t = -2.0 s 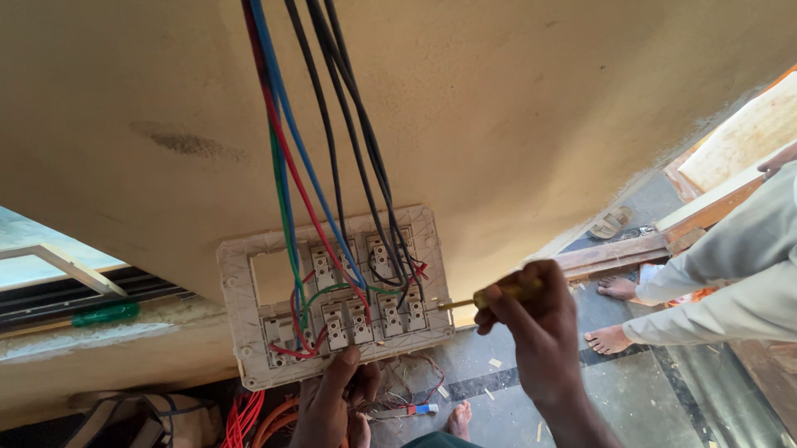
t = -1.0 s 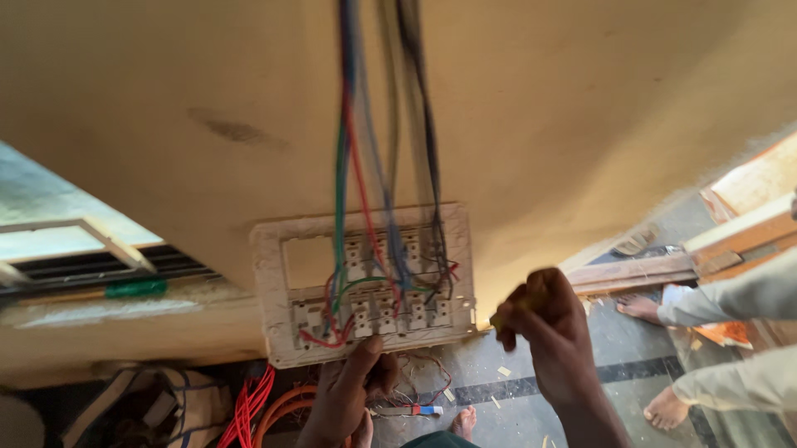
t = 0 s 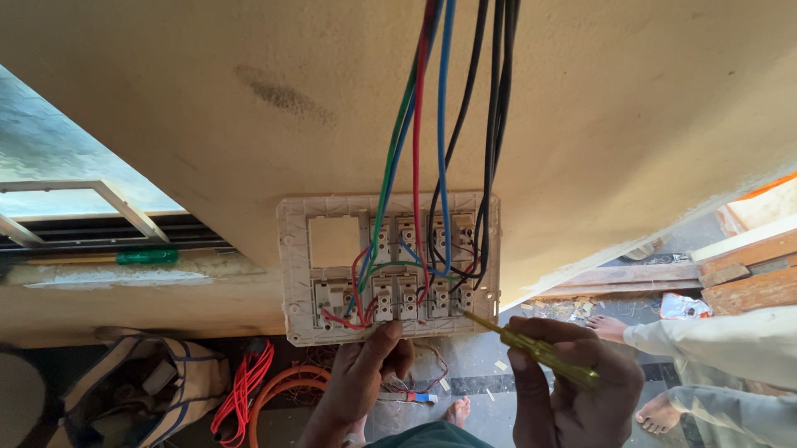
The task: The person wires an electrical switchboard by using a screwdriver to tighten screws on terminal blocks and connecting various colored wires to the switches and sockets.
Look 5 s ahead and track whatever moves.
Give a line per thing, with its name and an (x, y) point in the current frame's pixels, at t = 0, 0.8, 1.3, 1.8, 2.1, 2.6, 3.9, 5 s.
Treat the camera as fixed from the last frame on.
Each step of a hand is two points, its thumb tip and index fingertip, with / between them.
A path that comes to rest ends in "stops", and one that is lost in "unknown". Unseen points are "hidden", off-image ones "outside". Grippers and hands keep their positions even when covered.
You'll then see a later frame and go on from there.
white wired switchboard panel: (389, 269) (388, 266) (390, 267) (405, 258) (397, 266) (397, 262) (392, 268) (394, 274)
yellow tester screwdriver: (532, 347) (526, 340) (527, 330) (544, 326) (530, 318) (529, 330) (519, 337) (689, 435)
left hand: (388, 325)/(397, 366) (388, 322)/(398, 364) (388, 325)/(397, 368) (397, 320)/(407, 349) (389, 333)/(403, 373) (392, 327)/(404, 362) (389, 330)/(398, 366) (398, 334)/(404, 371)
right hand: (520, 349)/(571, 343) (519, 343)/(555, 337) (519, 336)/(556, 324) (531, 334)/(572, 324) (515, 322)/(546, 308) (523, 335)/(562, 325) (515, 341)/(543, 330) (539, 374)/(554, 354)

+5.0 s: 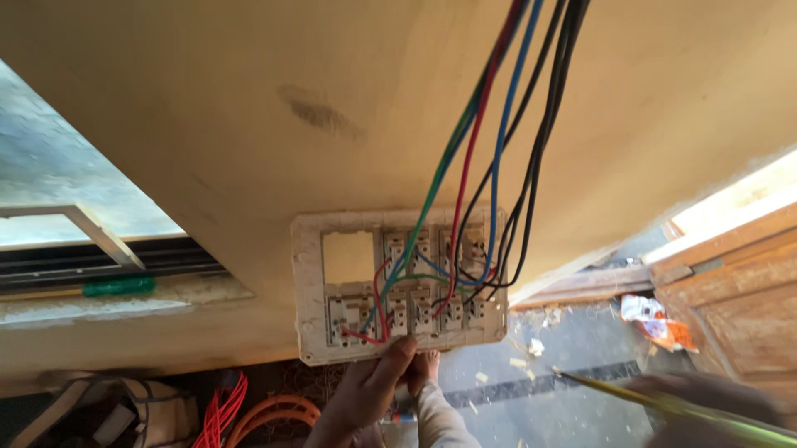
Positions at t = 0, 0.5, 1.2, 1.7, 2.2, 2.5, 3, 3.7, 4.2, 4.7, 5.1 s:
white wired switchboard panel: (398, 284) (406, 289) (414, 286) (405, 292) (406, 286) (407, 284) (408, 279) (404, 299) (399, 290) stops
yellow tester screwdriver: (685, 411) (561, 352) (563, 331) (548, 323) (542, 322) (545, 322) (544, 332) (537, 341) (531, 344) stops
left hand: (406, 343)/(413, 379) (415, 338)/(421, 381) (424, 338)/(435, 382) (414, 344)/(435, 383) (415, 337)/(437, 377) (414, 342)/(431, 388) (411, 336)/(424, 384) (412, 348)/(447, 378) (403, 341)/(444, 372) stops
right hand: (546, 369)/(558, 349) (556, 358)/(599, 343) (562, 330)/(593, 312) (552, 324)/(576, 305) (549, 326)/(562, 313) (558, 325)/(564, 310) (554, 333)/(562, 319) (540, 340)/(562, 326) (532, 350)/(555, 338) stops

